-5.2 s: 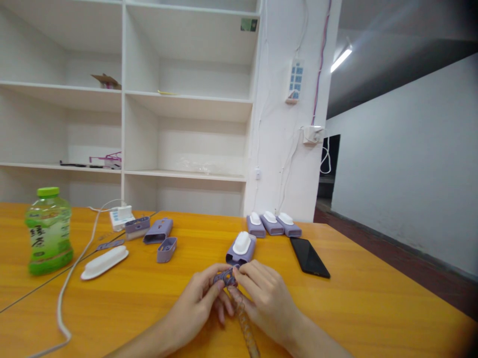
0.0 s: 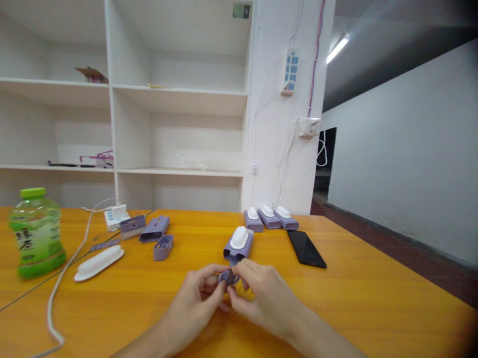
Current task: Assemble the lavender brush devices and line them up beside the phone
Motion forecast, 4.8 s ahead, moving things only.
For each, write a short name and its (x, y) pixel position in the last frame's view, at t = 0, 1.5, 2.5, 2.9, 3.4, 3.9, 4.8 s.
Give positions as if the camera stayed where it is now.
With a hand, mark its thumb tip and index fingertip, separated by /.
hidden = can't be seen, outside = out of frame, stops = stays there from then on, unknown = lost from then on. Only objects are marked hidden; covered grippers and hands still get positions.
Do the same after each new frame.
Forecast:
small flat lavender plastic plate: (228, 277) (226, 281) (227, 285) (227, 281) (227, 268) (229, 291) (231, 287)
metal coil spring: (243, 284) (243, 289) hidden hidden (245, 262) (234, 270) (234, 267)
left hand: (234, 283)/(240, 279) (233, 286)/(238, 286) (236, 295)/(245, 293) (235, 289)/(244, 281) (226, 268)/(227, 268) (222, 277)/(223, 278) (174, 248)/(169, 238)
right hand: (235, 289)/(236, 287) (234, 289)/(236, 293) (236, 287)/(231, 291) (238, 288)/(231, 288) (243, 262)/(237, 260) (228, 286)/(231, 285) (231, 289)/(231, 281)

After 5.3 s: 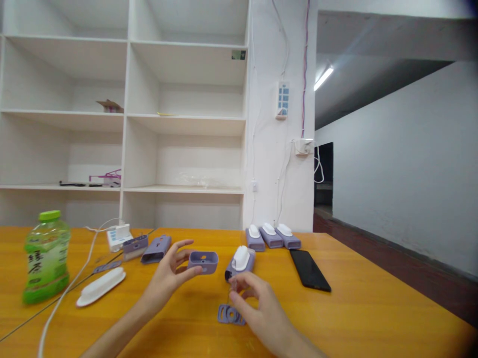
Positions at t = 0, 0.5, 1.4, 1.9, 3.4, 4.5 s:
metal coil spring: (232, 290) (232, 295) (239, 303) (240, 294) (238, 332) (243, 322)
short lavender end cap: (203, 262) (205, 254) (240, 280) (257, 256) (246, 263) (248, 262)
left hand: (201, 263)/(194, 242) (209, 236)/(212, 231) (264, 241)/(248, 251) (233, 213)/(232, 228) (251, 276)/(256, 282) (251, 280)/(254, 282)
right hand: (233, 293)/(230, 288) (239, 279)/(236, 269) (248, 294)/(240, 272) (257, 267)/(260, 247) (257, 258)/(249, 255) (257, 261)/(251, 256)

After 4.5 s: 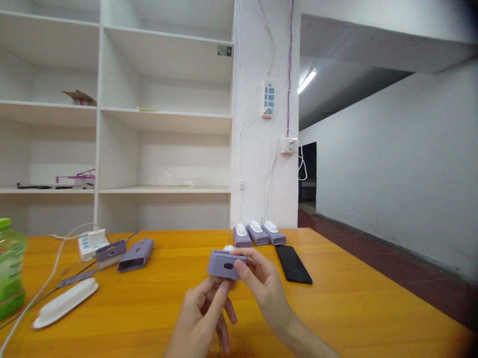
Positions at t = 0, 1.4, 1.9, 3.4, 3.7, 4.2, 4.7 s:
small flat lavender plastic plate: hidden outside outside (221, 255) (228, 247) (241, 266) (229, 273)
metal coil spring: (222, 328) (211, 336) (201, 345) (238, 253) (245, 248) (255, 257) (245, 269)
short lavender end cap: (226, 266) (220, 276) (232, 288) (263, 252) (268, 247) (271, 251) (266, 267)
lavender brush body with white oval top: (229, 249) (229, 249) (229, 249) hidden (237, 292) (213, 282) (208, 279)
left hand: (232, 282)/(237, 283) (231, 280)/(232, 298) (233, 291)/(238, 309) unknown
right hand: (238, 262)/(233, 257) (234, 272)/(227, 273) (232, 284)/(227, 262) (263, 244)/(260, 247) (269, 239)/(266, 242) (272, 238)/(269, 247) (260, 253)/(259, 255)

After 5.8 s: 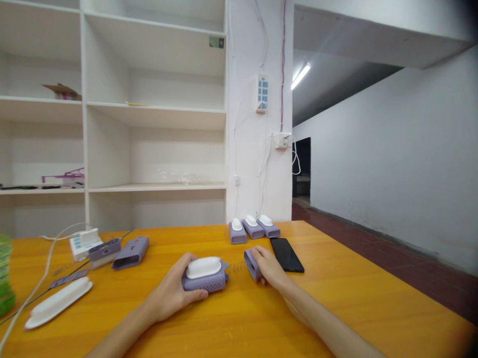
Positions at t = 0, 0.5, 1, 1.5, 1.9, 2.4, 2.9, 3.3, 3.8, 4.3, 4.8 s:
metal coil spring: (238, 267) (231, 277) hidden hidden hidden hidden hidden hidden hidden hidden hidden
short lavender end cap: (252, 266) (241, 277) (238, 277) (235, 279) (232, 281) (234, 280) (233, 282) (233, 283) (232, 283) stops
lavender brush body with white oval top: (205, 275) (215, 278) (210, 281) (204, 284) (198, 284) (200, 284) (199, 284) (199, 284) (199, 285) (202, 288) (203, 288)
left hand: (205, 291)/(201, 267) (221, 299)/(227, 259) (210, 296)/(223, 274) (211, 300)/(222, 276) (216, 300)/(223, 283) (219, 298)/(223, 285) (220, 299)/(223, 285) (219, 302)/(222, 285) (223, 307)/(226, 281) (194, 314)/(199, 265) (198, 310)/(200, 272)
right hand: (251, 248)/(249, 258) (241, 259)/(239, 264) (236, 259)/(235, 268) (233, 259)/(233, 267) (229, 260)/(228, 270) (232, 261)/(231, 271) (233, 263)/(231, 275) (234, 263)/(232, 275) (234, 262)/(231, 275) (227, 283)/(228, 271) (228, 314)/(225, 274)

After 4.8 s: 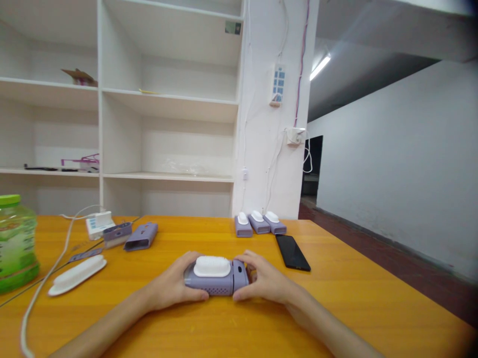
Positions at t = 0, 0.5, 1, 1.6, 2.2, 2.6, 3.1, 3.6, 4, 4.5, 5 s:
short lavender end cap: (240, 277) (237, 279) (229, 276) (218, 245) (228, 232) stops
lavender brush body with white oval top: (211, 275) (210, 277) (220, 257) (218, 232) (227, 223) stops
hollow lavender body shell: (142, 237) (142, 237) (142, 237) (142, 237) (142, 237) (145, 230) (153, 241) (200, 262) (204, 263) (230, 262) (240, 258)
lavender end cap with brush head: (117, 235) (117, 235) (117, 235) (117, 235) (117, 235) (117, 228) (135, 232) (176, 251) (173, 249) stops
metal coil spring: hidden hidden hidden hidden hidden hidden hidden (170, 290) (172, 284) (208, 311) (197, 271)
left hand: (205, 296)/(207, 261) (206, 298)/(208, 262) (214, 276)/(213, 248) (218, 246)/(215, 230) (213, 236)/(210, 220) (151, 233)/(137, 229) (154, 244)/(147, 236) (189, 260)/(190, 247) (170, 263)/(172, 247) (198, 328)/(195, 299) (190, 277)/(194, 277)
right hand: (235, 303)/(232, 265) (230, 303)/(230, 268) (225, 283)/(226, 254) (232, 280)/(222, 266) (224, 286)/(213, 283) (222, 286)/(213, 283) (222, 284)/(212, 284) (211, 285)/(205, 260) (203, 289)/(189, 264) (226, 271)/(229, 270) (240, 265)/(240, 245)

